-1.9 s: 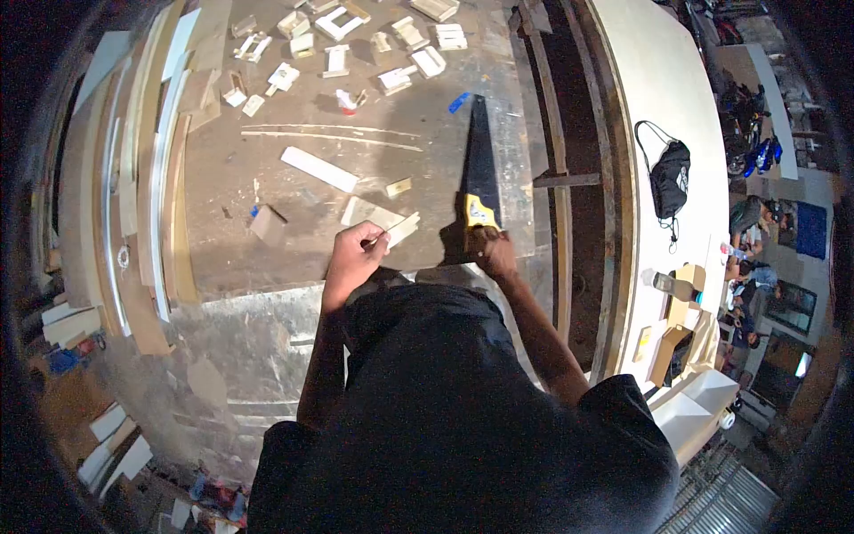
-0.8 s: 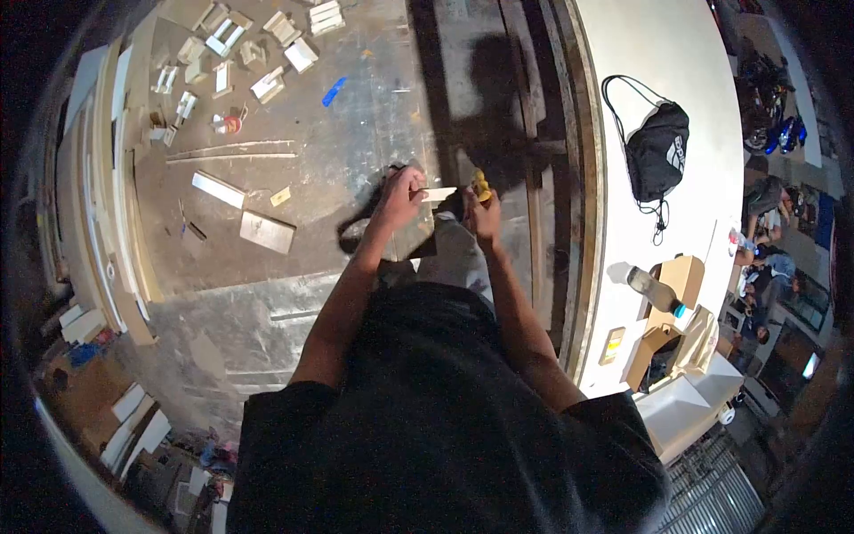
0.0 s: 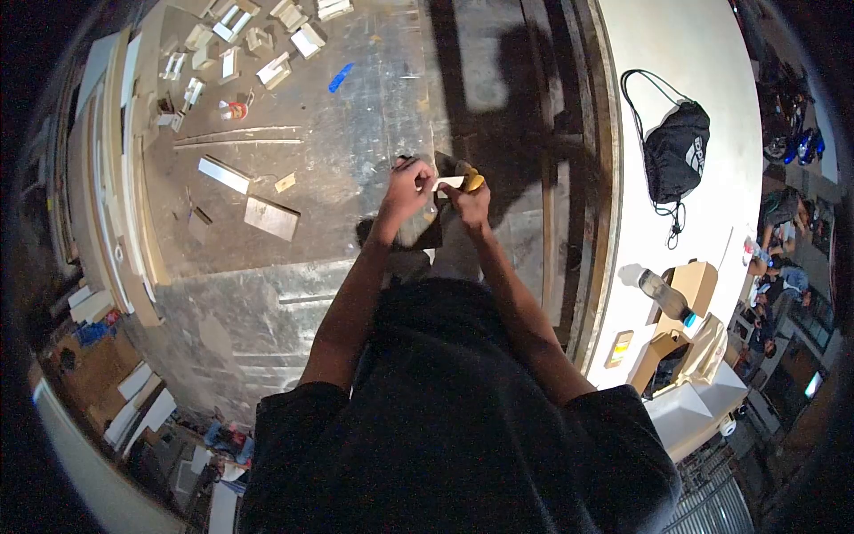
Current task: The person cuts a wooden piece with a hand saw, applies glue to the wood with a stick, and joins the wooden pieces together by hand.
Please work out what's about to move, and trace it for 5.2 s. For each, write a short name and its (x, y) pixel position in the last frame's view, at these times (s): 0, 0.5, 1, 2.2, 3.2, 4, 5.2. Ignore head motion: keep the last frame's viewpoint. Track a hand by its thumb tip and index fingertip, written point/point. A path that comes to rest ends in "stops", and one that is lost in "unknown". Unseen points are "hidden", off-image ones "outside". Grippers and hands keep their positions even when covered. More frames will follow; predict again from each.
hand saw with yellow handle: (468, 175) (470, 172) (466, 172) (546, 190) (445, 204) (442, 169) (443, 196)
small narrow wooden strip: (446, 183) (442, 183) (439, 183) (440, 184) (428, 179) (430, 161) (431, 177)
left hand: (435, 182)/(432, 176) (426, 154)/(417, 135) (421, 153)/(414, 136) (420, 151)/(412, 137) (413, 148)/(406, 139) (413, 145)/(407, 131) (415, 146)/(414, 131)
right hand: (442, 185)/(450, 177) (445, 181)/(463, 183) (440, 183)/(458, 182) (563, 217)/(557, 226) (445, 231)/(447, 230) (451, 181)/(457, 193) (444, 223)/(446, 239)

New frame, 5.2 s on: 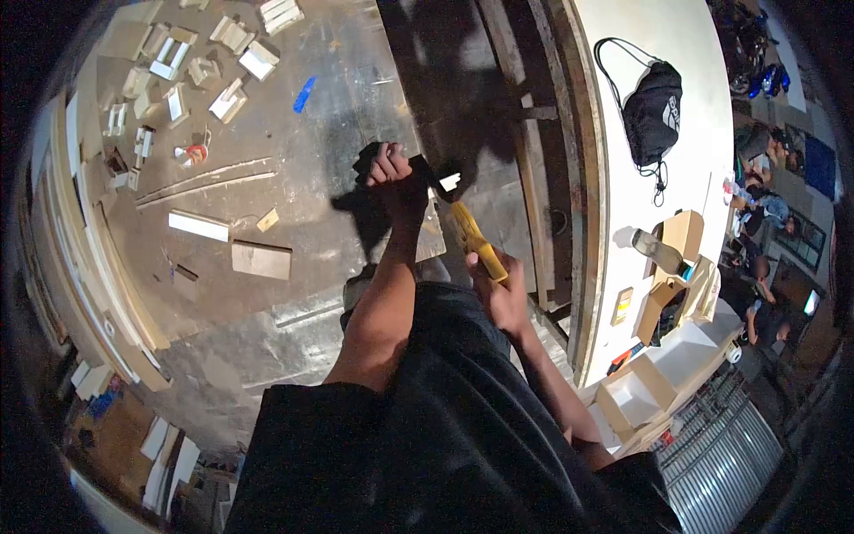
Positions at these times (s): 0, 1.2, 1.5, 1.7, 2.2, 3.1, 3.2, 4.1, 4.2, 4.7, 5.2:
hand saw with yellow handle: (460, 220) (457, 205) (456, 204) (468, 216) (461, 207) (470, 239) (470, 238) (463, 222) (466, 232) (465, 234) (461, 228)
right hand: (469, 251)/(470, 262) (464, 236)/(467, 245) (468, 232)/(466, 235) (479, 256)/(477, 252) (476, 254)/(479, 248) (480, 276)/(482, 291) (479, 281)/(479, 298) (479, 264)/(484, 255) (472, 281)/(475, 270) (476, 286)/(481, 271) (477, 274)/(486, 261)

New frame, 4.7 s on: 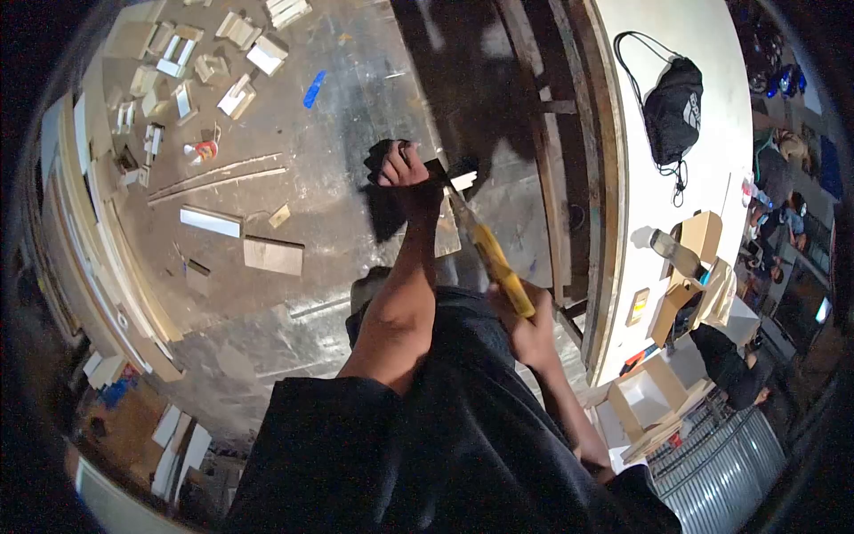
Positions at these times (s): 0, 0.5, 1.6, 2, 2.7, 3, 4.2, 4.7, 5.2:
right hand: (488, 291)/(495, 275) (491, 278)/(501, 264) (484, 273)/(499, 257) (494, 287)/(497, 280) (483, 258)/(485, 264) (475, 250)/(482, 265) (473, 246)/(479, 260) (488, 270)/(492, 285) (496, 283)/(499, 294)

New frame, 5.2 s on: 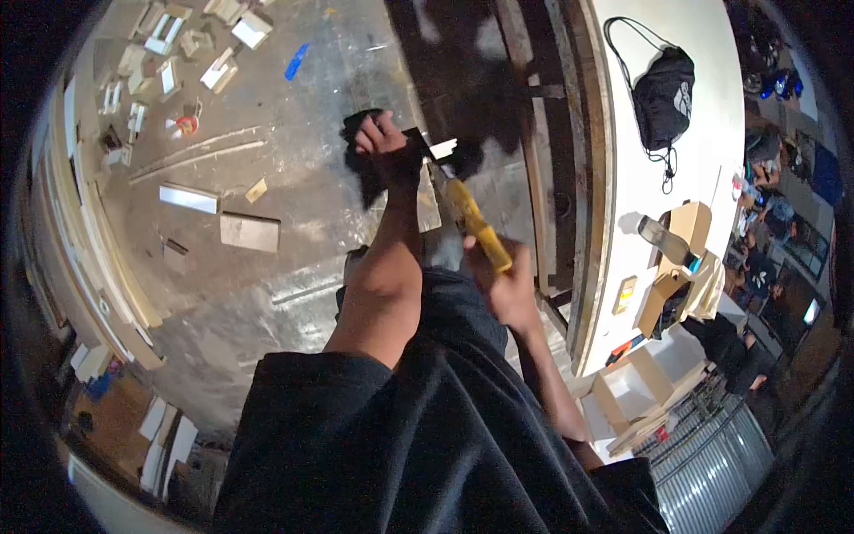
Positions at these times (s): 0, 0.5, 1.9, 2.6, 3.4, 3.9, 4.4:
hand saw with yellow handle: (462, 203) (466, 212) (466, 216) (456, 209) (462, 205) (506, 200) (516, 155)
small narrow wooden strip: (424, 159) (424, 156) (423, 157) (425, 156) (422, 159) (411, 163) (392, 181)
left hand: (398, 134)/(389, 115) (401, 136)/(391, 120) (402, 139)/(392, 122) (410, 137)/(398, 119) (408, 136)/(391, 118) (388, 124)/(380, 114) (384, 196)/(376, 178)
right hand: (473, 250)/(477, 265) (470, 257)/(470, 265) (473, 250)/(477, 256) (474, 239)/(482, 241) (473, 257)/(474, 249) (518, 239)/(516, 253) (509, 233)/(519, 241)

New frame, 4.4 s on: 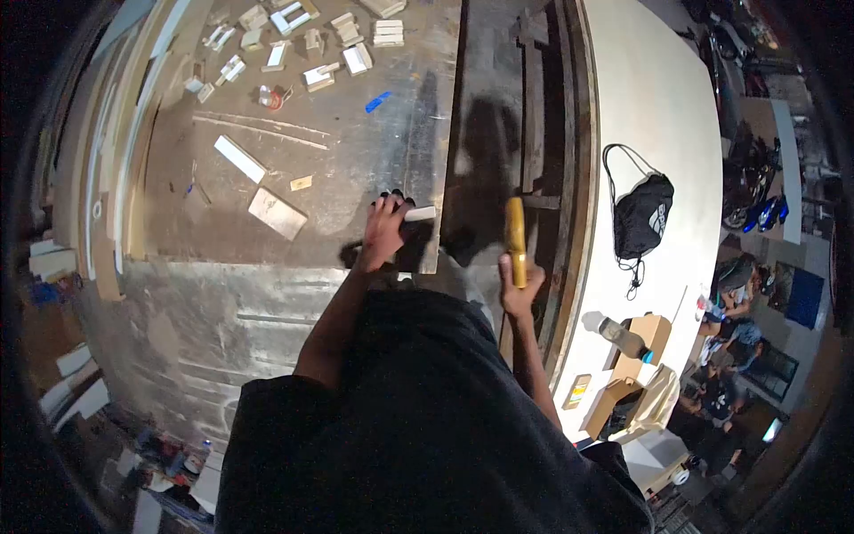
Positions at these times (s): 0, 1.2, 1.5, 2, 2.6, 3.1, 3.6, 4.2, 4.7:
hand saw with yellow handle: (515, 220) (388, 165) stops
small narrow wooden strip: (418, 214) (330, 307) (331, 319) (237, 281) (219, 234) (211, 232) (179, 208) (102, 235) (96, 247)
square wooden block: (198, 200) (198, 200) (198, 200) (198, 200) (198, 200) (183, 211) (123, 227) (109, 238) (103, 244)
left hand: (408, 223)/(407, 207) (318, 310)/(319, 302) (321, 314)/(323, 307) (231, 278)/(234, 279) (174, 231)/(171, 212) (173, 227)/(170, 195) (100, 252)/(110, 209) (90, 260)/(91, 220) (84, 264)/(83, 217)
right hand: (502, 257)/(506, 271) (356, 245)/(363, 229) (327, 320)/(330, 314) (245, 280)/(245, 274) (217, 233)/(222, 233) (206, 233)/(213, 228) (176, 221)/(182, 197) (99, 266)/(105, 211) (95, 283)/(100, 211)

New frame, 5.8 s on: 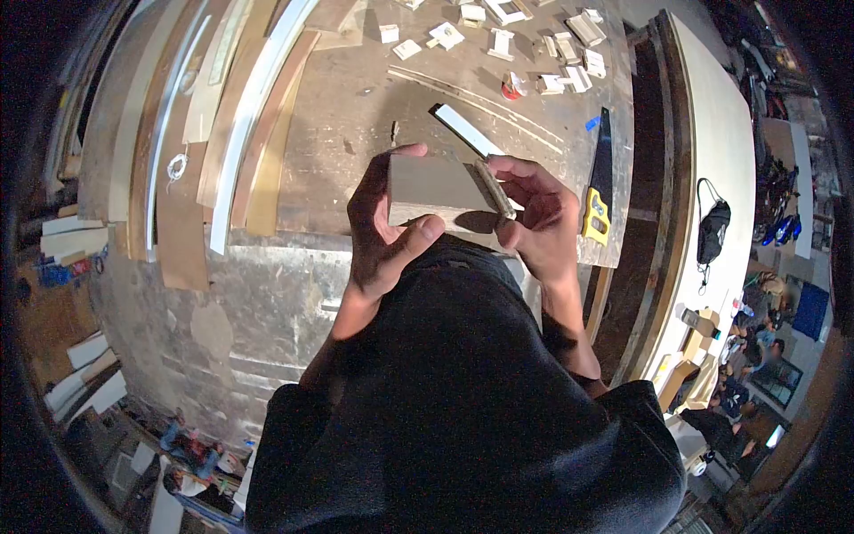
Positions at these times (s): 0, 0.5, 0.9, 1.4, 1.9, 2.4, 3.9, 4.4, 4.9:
small narrow wooden strip: (492, 190) (516, 197) (514, 197) (519, 208) (531, 227) (524, 239) (524, 217) (539, 171) (524, 137)
square wooden block: (440, 191) (460, 205) (461, 213) (463, 223) (473, 250) (468, 261) (472, 226) (471, 189) (410, 179)
left hand: (442, 220)/(417, 151) (472, 244)/(439, 162) unknown
right hand: (483, 241)/(493, 163) (535, 239)/(524, 178) (533, 240)/(515, 194) (539, 253)/(522, 199) (552, 290)/(525, 224) (547, 299)/(523, 231) (538, 254)/(535, 237) (560, 181)/(552, 181) (549, 136)/(537, 141)

